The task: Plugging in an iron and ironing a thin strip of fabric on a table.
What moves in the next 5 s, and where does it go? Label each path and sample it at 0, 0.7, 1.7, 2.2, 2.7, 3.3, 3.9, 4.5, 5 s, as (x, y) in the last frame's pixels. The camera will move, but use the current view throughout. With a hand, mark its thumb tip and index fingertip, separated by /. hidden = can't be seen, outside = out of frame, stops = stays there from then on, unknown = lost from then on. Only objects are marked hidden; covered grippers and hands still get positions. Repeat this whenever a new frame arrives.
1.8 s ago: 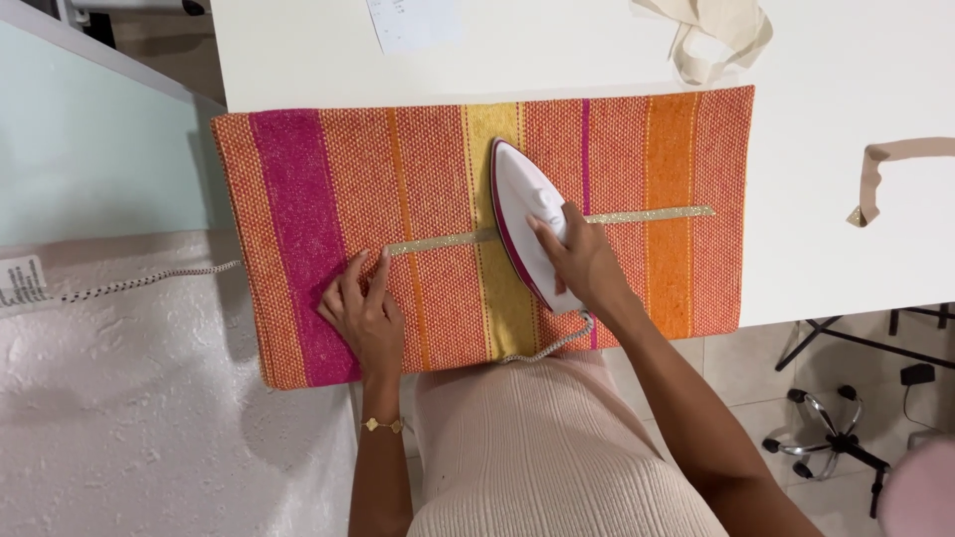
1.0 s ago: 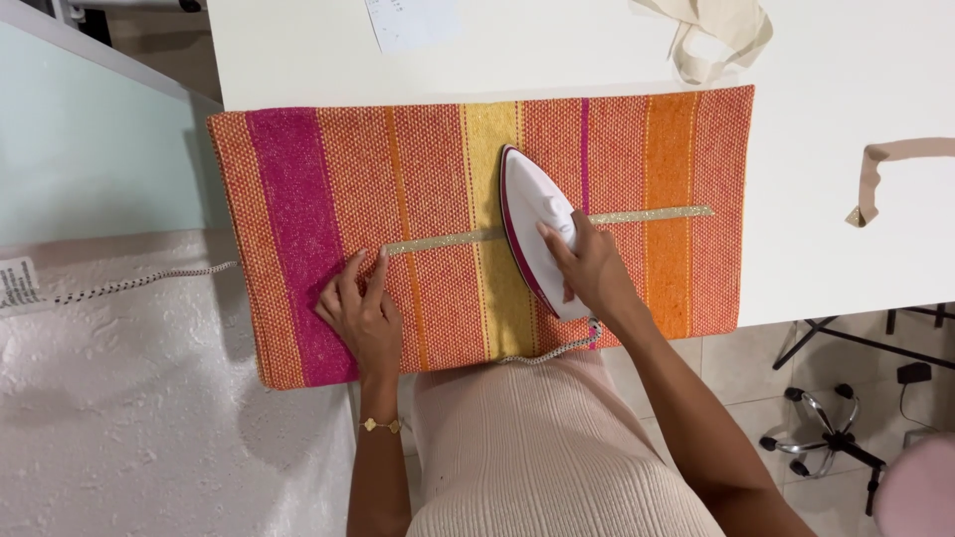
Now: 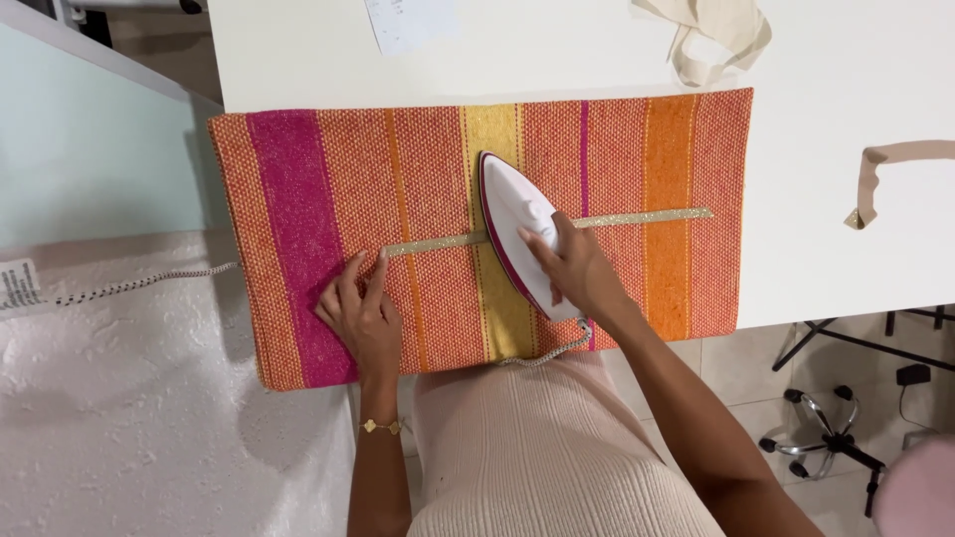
white and magenta iron: (527, 234) (546, 223) (529, 217) (497, 227) (469, 237) (433, 238) stops
left hand: (366, 283)/(388, 254) (367, 281)/(389, 253) (368, 280)/(390, 253) (368, 281)/(388, 253) (360, 290)/(372, 256) (319, 309)/(291, 283) stops
right hand: (517, 233)/(534, 245) (543, 239)/(560, 235) (538, 238)/(547, 220) (505, 253)/(507, 224) (470, 263)/(478, 236) (429, 264)/(441, 235) (423, 266)/(438, 237) (422, 262)/(442, 237) (424, 257)/(446, 236)

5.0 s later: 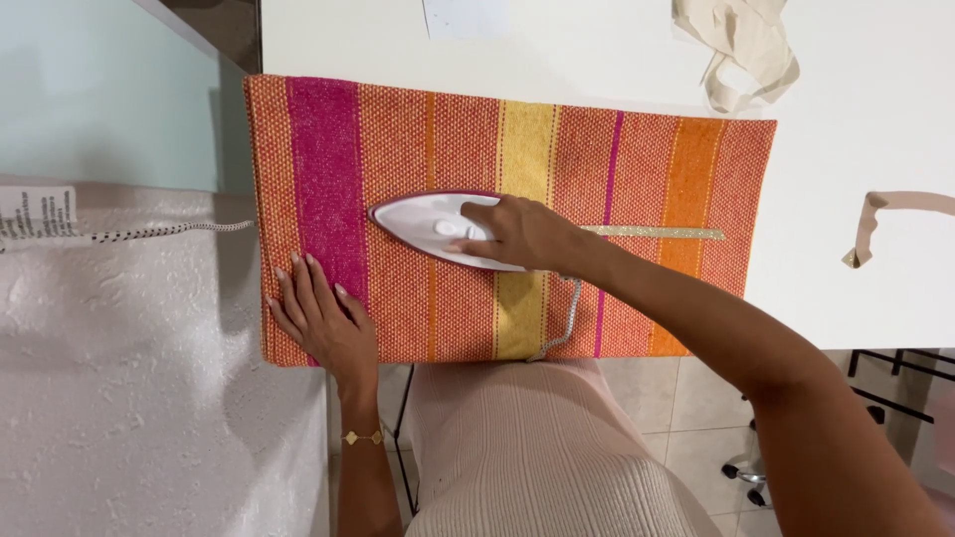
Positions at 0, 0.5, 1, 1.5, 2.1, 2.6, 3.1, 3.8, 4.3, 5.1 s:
white and magenta iron: (455, 230) (454, 231) (495, 234) (475, 248) (473, 245) (529, 237) (556, 254) (490, 247) (453, 248) (634, 220)
left hand: (333, 287)/(310, 256) (334, 288)/(310, 258) (336, 288)/(312, 258) (334, 288)/(310, 258) (334, 287)/(310, 257) (387, 271)/(369, 233) (443, 261)/(416, 222) (366, 271)/(335, 236) (349, 274)/(326, 242) (438, 265)/(433, 227)
right hand: (449, 245)/(470, 227) (449, 247)/(470, 230) (496, 252)/(510, 240) (471, 270)/(486, 247) (476, 259)/(487, 241) (524, 255)/(540, 245) (557, 264)/(567, 247) (488, 264)/(502, 247) (446, 267)/(465, 246) (648, 236)/(650, 225)

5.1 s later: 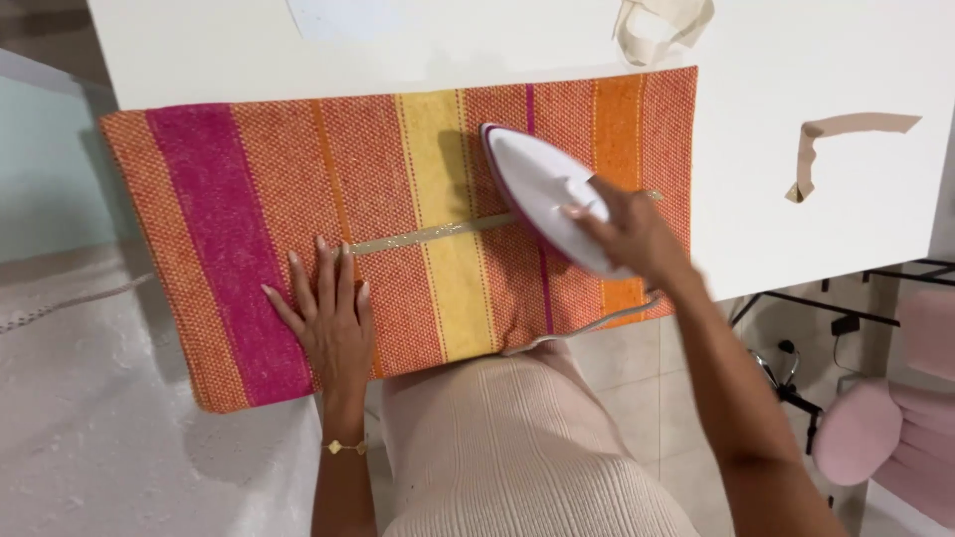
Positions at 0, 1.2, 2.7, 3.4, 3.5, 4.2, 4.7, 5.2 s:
white and magenta iron: (555, 200) (526, 210) (607, 184) (561, 194) (547, 200) (670, 201) (555, 274) (544, 276)
thin gold glittery fabric strip: (495, 221) (424, 235) (507, 221) (495, 220) (466, 228) (506, 222) (502, 220) (490, 225)
left hand: (361, 282)/(345, 244) (352, 248)/(328, 258) (347, 249)/(330, 260) (339, 245)/(328, 257) (338, 244)/(327, 257) (346, 259)/(330, 259) (347, 260)/(329, 262) (341, 246)/(334, 252)
right hand: (570, 216)/(573, 202) (537, 230)/(535, 208) (621, 207)/(618, 183) (578, 218)/(571, 196) (559, 223)/(553, 200) (691, 194)/(688, 215) (565, 315)/(577, 295) (632, 211)/(641, 193)

